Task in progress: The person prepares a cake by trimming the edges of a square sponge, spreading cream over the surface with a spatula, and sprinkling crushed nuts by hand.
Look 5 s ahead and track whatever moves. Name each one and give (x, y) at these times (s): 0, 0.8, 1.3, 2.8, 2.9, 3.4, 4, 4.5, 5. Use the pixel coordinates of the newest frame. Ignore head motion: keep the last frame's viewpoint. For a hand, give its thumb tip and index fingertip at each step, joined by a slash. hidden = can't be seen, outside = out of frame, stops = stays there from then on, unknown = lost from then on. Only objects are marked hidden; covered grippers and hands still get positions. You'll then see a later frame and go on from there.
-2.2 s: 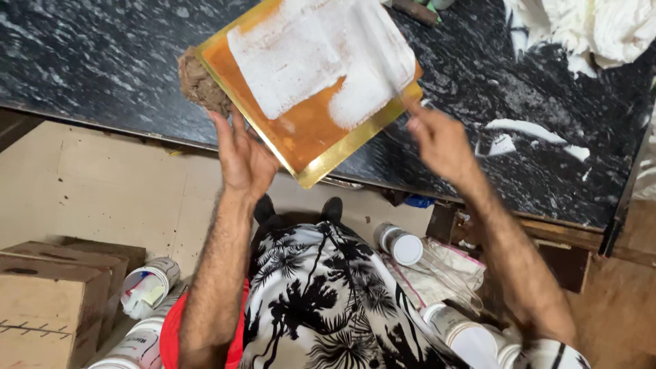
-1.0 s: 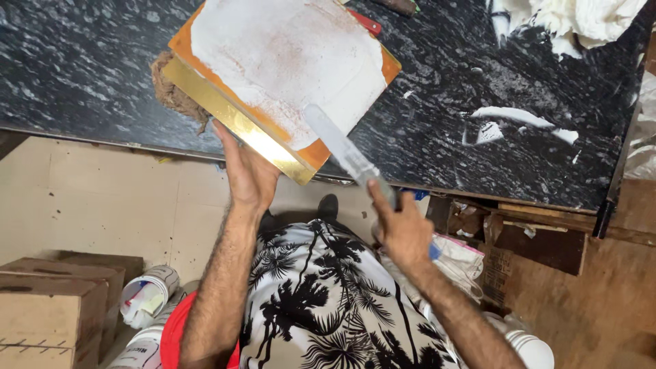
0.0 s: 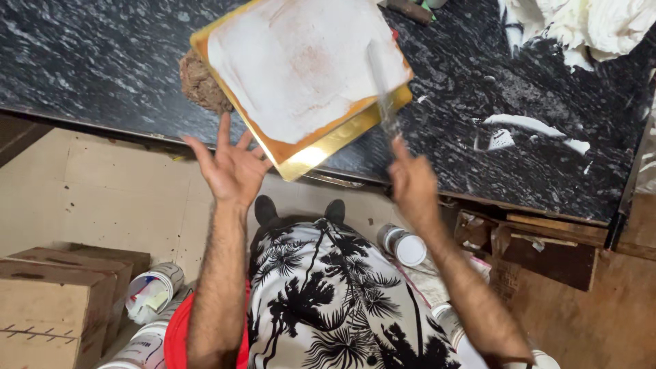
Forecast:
frosted square cake on gold board: (303, 64) (296, 54) (298, 69) (298, 77) (303, 77) (302, 71) (311, 74) (297, 76) (300, 86)
blue-handled metal spatula: (391, 123) (334, 141) (360, 172) (389, 99) (355, 136) (418, 110) (402, 137) (444, 122) (338, 136)
left hand: (184, 142)/(231, 113) (222, 152)/(249, 127) (196, 129)/(238, 104) (201, 130)/(230, 111) (208, 130)/(233, 111) (190, 151)/(235, 121) (227, 126)/(242, 105) (235, 173)/(268, 151) (208, 143)/(240, 114)
right hand: (398, 168)/(398, 141) (364, 172)/(352, 145) (375, 211)/(373, 183) (401, 147)/(397, 119) (383, 169)/(374, 141) (413, 163)/(419, 136) (412, 182)/(413, 154) (444, 173)/(448, 146) (365, 171)/(356, 149)

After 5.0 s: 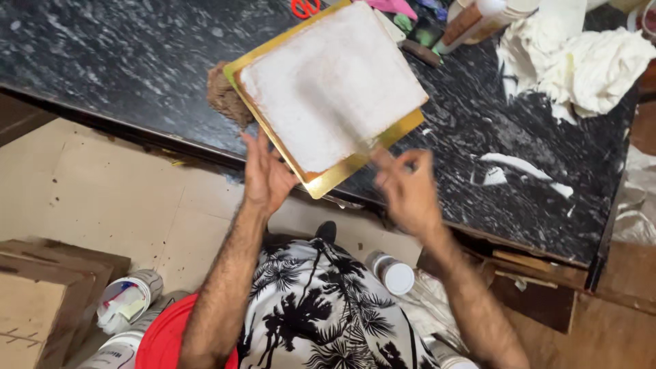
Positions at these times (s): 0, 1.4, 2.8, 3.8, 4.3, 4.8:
frosted square cake on gold board: (330, 92) (327, 87) (334, 87) (347, 108) (342, 117) (333, 85)
blue-handled metal spatula: (361, 141) (383, 68) (363, 175) (377, 146) (504, 192) (430, 216)
left hand: (240, 137)/(269, 114) (245, 136)/(271, 117) (235, 134)/(267, 115) (225, 160)/(266, 130) (225, 153)/(260, 130) (254, 162)/(299, 142)
right hand: (384, 177)/(377, 155) (388, 103)/(383, 79) (392, 217)/(380, 192) (428, 164)/(396, 153) (511, 235)/(508, 210) (441, 217)/(439, 211)

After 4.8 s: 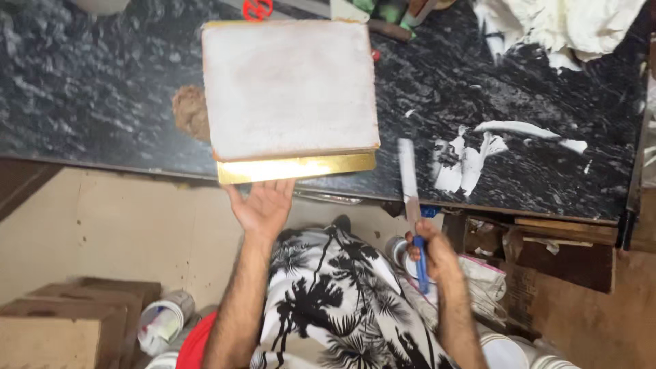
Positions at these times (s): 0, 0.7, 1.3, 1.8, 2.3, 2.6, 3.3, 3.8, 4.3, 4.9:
frosted square cake on gold board: (291, 94) (291, 83) (318, 88) (312, 89) (308, 97) (300, 102) (305, 100) (302, 86) (298, 93) (313, 134)
blue-handled metal spatula: (413, 213) (437, 157) (386, 145) (399, 124) (389, 127) (346, 189) (453, 153) (389, 134) (562, 224) (492, 227)
left hand: (219, 180)/(267, 155) (200, 168)/(246, 146) (221, 170)/(270, 151) (222, 175)/(267, 151) (197, 165)/(244, 144) (164, 151)/(203, 129) (179, 148)/(227, 120) (201, 162)/(246, 140) (223, 140)/(207, 139) (350, 199)/(333, 187)
right hand: (424, 213)/(422, 208) (414, 204)/(424, 180) (381, 150)/(390, 124) (394, 159)/(402, 130) (403, 178)/(393, 144) (385, 221)/(366, 193) (502, 152)/(451, 152) (378, 178)/(393, 147) (557, 252)/(568, 238) (493, 254)/(490, 252)

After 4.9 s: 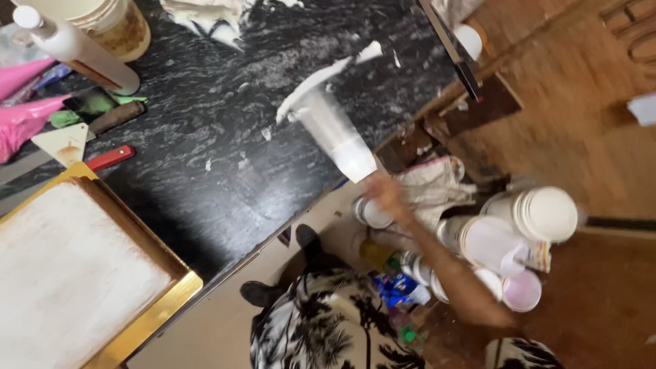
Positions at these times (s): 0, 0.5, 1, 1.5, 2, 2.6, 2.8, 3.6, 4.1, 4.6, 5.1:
frosted square cake on gold board: (72, 282) (47, 251) (26, 234) (76, 244) stops
blue-handled metal spatula: (356, 162) (257, 186) (313, 119) (323, 166) (392, 66) (282, 161) (388, 79) (372, 75) (404, 1) (366, 131) (396, 127)
left hand: (200, 266)/(174, 273) (192, 278)/(156, 287) (53, 298)/outside (202, 246)/(186, 248) (213, 228)/(198, 231) (231, 226)/(209, 221) (212, 206)/(209, 216) (206, 229)/(206, 231) (212, 236)/(200, 236) (235, 235)/(223, 234) (253, 235)/(224, 229)
right hand: (373, 184)/(372, 183) (290, 208)/(284, 183) (321, 155)/(318, 129) (337, 189)/(334, 197) (398, 102)/(410, 96) (317, 178)/(311, 164) (386, 109)/(382, 111) (392, 114)/(391, 93) (409, 26)/(405, 11) (389, 161)/(379, 139) (416, 165)/(412, 158)

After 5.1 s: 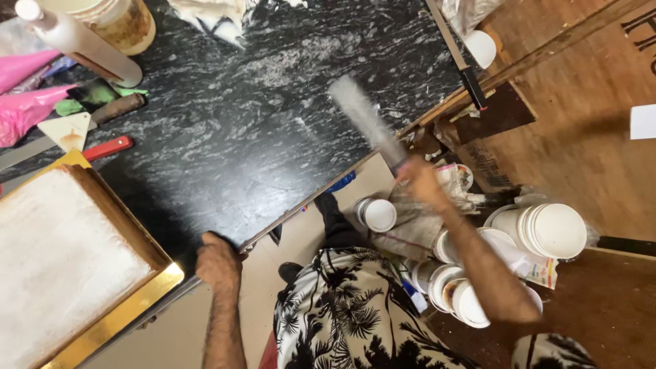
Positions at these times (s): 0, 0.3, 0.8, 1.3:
blue-handled metal spatula: (386, 144) (339, 159) (332, 139) (420, 32)
left hand: (243, 252)/(213, 246) (225, 250)/(214, 248) (207, 249)/(209, 257) (206, 263)/(213, 271)
right hand: (407, 182)/(403, 175) (359, 190)/(357, 168) (353, 166)/(352, 150) (421, 73)/(423, 60)

